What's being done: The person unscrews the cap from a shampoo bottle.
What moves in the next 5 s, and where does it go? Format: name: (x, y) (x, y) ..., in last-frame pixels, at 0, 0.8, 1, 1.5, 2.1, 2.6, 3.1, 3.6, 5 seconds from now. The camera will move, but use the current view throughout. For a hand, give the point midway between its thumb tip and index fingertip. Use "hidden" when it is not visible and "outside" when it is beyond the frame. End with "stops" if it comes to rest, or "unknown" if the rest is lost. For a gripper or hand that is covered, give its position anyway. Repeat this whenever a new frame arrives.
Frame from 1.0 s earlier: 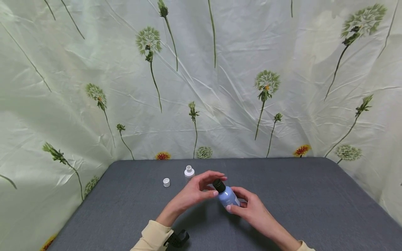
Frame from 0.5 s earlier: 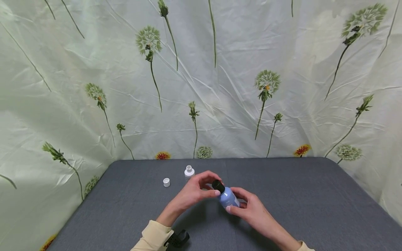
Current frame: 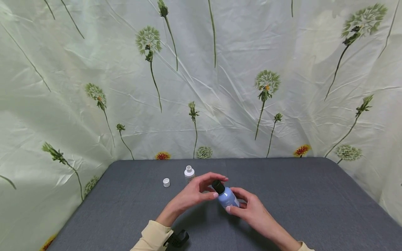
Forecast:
right hand: (225, 199) (224, 199) (225, 199) (225, 199) (225, 199) (225, 198) (225, 197) (226, 196) (229, 192)

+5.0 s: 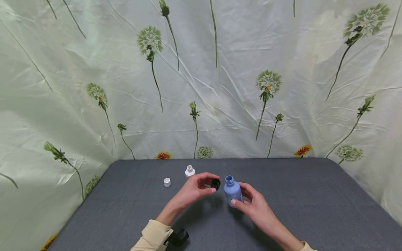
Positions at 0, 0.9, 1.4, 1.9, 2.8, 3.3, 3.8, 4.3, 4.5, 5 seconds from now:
blue shampoo bottle: (233, 192) (238, 188) (245, 183) (252, 179) (264, 176) (270, 175) stops
black bottle cap: (215, 184) (217, 185) (226, 180) (232, 177) (242, 180) (245, 180) stops
left hand: (217, 186) (219, 187) (227, 182) (233, 179) (243, 183) (246, 182) (247, 183) (246, 184) stops
right hand: (230, 192) (237, 189) (244, 183) (250, 181) (263, 177) (270, 177) stops

